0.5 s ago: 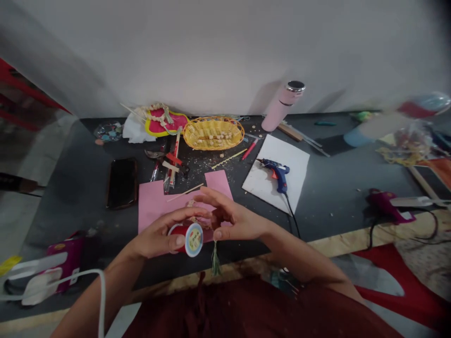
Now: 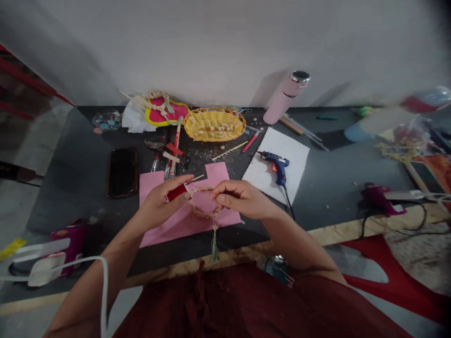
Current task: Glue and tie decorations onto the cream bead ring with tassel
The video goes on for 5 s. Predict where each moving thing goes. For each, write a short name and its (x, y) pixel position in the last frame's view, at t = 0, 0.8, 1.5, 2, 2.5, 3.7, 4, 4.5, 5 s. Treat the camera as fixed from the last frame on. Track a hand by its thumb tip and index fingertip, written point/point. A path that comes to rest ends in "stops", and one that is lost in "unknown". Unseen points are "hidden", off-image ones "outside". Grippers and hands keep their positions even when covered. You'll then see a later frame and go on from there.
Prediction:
red thread spool: (177, 193) (192, 200) (187, 207) (177, 213) (175, 212) (170, 206) (166, 203) (168, 190) (172, 189)
pruning shears with red and cream handles: (166, 150) (166, 150) (166, 150) (166, 150) (166, 150) (161, 149) (161, 144) (223, 190) (221, 213)
left hand: (189, 194)/(192, 177) (201, 199)/(196, 186) (193, 200)/(192, 195) (184, 205)/(185, 202) (181, 205)/(184, 201) (173, 205)/(175, 193) (167, 199)/(170, 190) (171, 198)/(171, 174) (177, 197)/(173, 171)
right hand: (215, 199)/(210, 201) (219, 219)/(212, 221) (226, 207)/(220, 208) (223, 144)/(224, 135) (227, 135)/(226, 135) (170, 158)/(168, 152) (166, 151)/(176, 153) (233, 221)/(223, 203) (227, 240)/(218, 227)

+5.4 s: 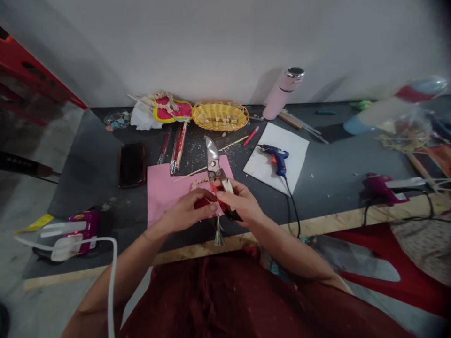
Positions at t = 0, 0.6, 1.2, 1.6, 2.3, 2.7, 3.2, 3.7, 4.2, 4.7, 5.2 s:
red thread spool: (202, 202) (203, 203) (198, 199) (189, 189) (195, 196) (189, 191) (174, 173) (185, 176) (182, 176) (189, 195) (189, 204)
pruning shears with red and cream handles: (217, 177) (210, 179) (212, 176) (197, 161) (213, 169) (232, 168) (224, 198) (215, 196) (213, 198) (216, 193) (214, 198)
left hand: (216, 206)/(216, 202) (219, 207)/(221, 202) (215, 203)/(217, 195) (204, 186)/(204, 184) (206, 194)/(206, 193) (201, 195)/(201, 178) (187, 183)/(174, 153) (201, 186)/(186, 161) (199, 185)/(184, 163) (197, 204)/(193, 187) (196, 221)/(198, 202)
right hand: (217, 193)/(214, 186) (214, 207)/(207, 192) (205, 203)/(209, 192) (213, 199)/(209, 199) (212, 185)/(214, 190) (235, 204)/(231, 186) (240, 231)/(229, 219) (224, 226)/(216, 213) (222, 226)/(215, 215) (225, 223)/(220, 212) (229, 228)/(222, 217)

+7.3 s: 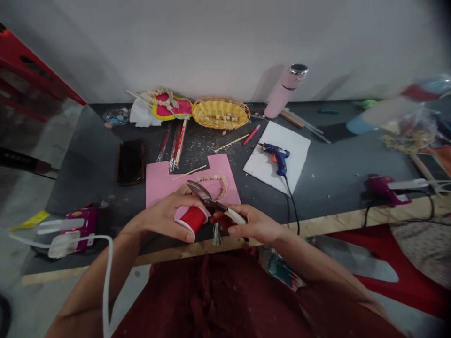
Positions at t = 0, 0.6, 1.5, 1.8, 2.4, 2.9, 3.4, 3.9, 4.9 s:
red thread spool: (192, 220) (195, 218) (190, 226) (196, 232) (181, 225) (179, 226) (185, 213) (161, 193) (196, 212)
pruning shears with red and cream handles: (216, 207) (217, 205) (220, 213) (217, 215) (220, 218) (223, 221) (226, 209) (240, 204) (211, 140)
left hand: (196, 246)/(206, 217) (200, 239)/(205, 215) (188, 251)/(198, 227) (197, 258)/(205, 232) (182, 251)/(191, 227) (174, 247)/(190, 225) (187, 232)/(198, 201) (151, 198)/(175, 182) (202, 225)/(204, 203)
right hand: (228, 232)/(215, 220) (222, 231)/(216, 221) (239, 253)/(232, 236) (235, 252)/(224, 236) (239, 250)/(225, 237) (244, 252)/(235, 240) (237, 238)/(227, 228) (252, 229)/(245, 220) (207, 149)/(210, 144)

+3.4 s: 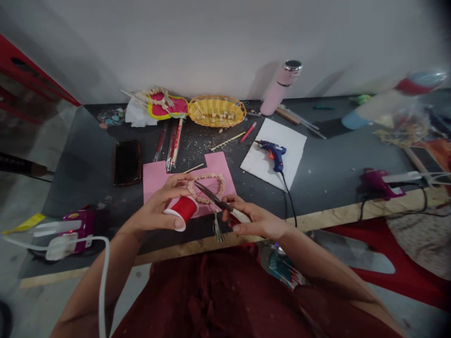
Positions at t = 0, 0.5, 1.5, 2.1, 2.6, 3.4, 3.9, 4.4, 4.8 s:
red thread spool: (181, 211) (157, 192) (192, 210) (195, 211) (191, 215) (191, 217) (189, 218) (186, 211) (187, 213)
pruning shears with red and cream handles: (222, 206) (236, 200) (206, 138) (204, 133) (206, 141) stops
yellow woven basket with beads: (216, 112) (216, 112) (216, 112) (216, 112) (216, 112) (239, 88) (229, 101) (220, 113) (220, 113)
left hand: (184, 230)/(195, 199) (147, 197)/(171, 180) (199, 223)/(201, 201) (202, 222)/(202, 201) (198, 229)/(199, 209) (197, 232)/(199, 211) (195, 234)/(197, 212) (191, 227)/(194, 206) (188, 224)/(200, 203)
right hand: (234, 234)/(224, 225) (248, 225)/(242, 217) (203, 147)/(207, 142) (206, 134)/(206, 130) (247, 112)/(247, 113) (266, 101)/(259, 105) unknown

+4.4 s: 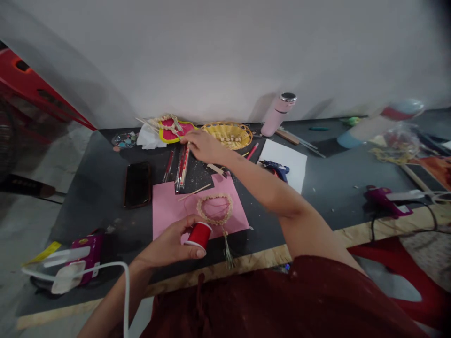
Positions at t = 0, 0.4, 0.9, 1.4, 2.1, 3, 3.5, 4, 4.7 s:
red thread spool: (199, 236) (201, 238) (216, 232) (216, 231) (187, 215) (172, 193) (168, 192) (160, 186) (191, 197)
pruning shears with red and cream handles: (215, 167) (215, 167) (215, 167) (215, 167) (215, 167) (215, 167) (211, 161) (231, 170) (241, 198)
left hand: (206, 254)/(206, 230) (204, 252)/(212, 227) (223, 241)/(227, 223) (230, 213)/(228, 218) (199, 201)/(194, 203) (173, 173)/(172, 175) (165, 173)/(167, 176) (152, 167)/(154, 169) (196, 179)/(193, 182)
right hand: (190, 146)/(181, 146) (192, 201)/(184, 206) (236, 210)/(228, 206) (252, 211)/(249, 211) (256, 194)/(253, 194) (229, 141)/(226, 137) (214, 170)/(215, 163) (240, 176)/(236, 174) (242, 225)/(236, 213)

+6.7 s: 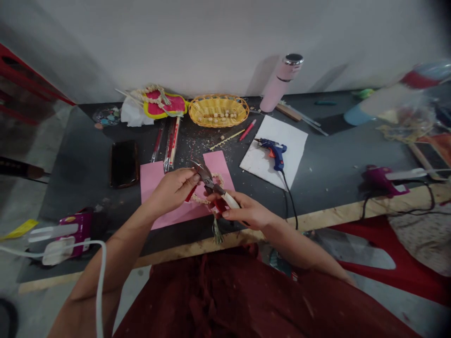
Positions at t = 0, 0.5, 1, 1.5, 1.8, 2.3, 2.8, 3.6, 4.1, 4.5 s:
pruning shears with red and cream handles: (216, 188) (216, 185) (217, 183) (219, 185) (217, 186) (219, 184) (221, 184) (222, 185) stops
left hand: (198, 177)/(201, 185) (198, 171)/(201, 177) (198, 175)/(199, 178) (196, 169)/(197, 166) (200, 172)/(202, 174) (200, 178)/(201, 176) (203, 178)/(200, 182) (197, 183)/(201, 182) (196, 174)/(201, 171) (198, 172)/(198, 177)
right hand: (223, 217)/(209, 199) (220, 211)/(213, 203) (222, 213)/(215, 203) (225, 215)/(218, 205) (223, 215)/(215, 206) (225, 214)/(219, 201) (226, 214)/(223, 204) (229, 211)/(233, 204) (230, 208)/(221, 196) (230, 212)/(221, 202)

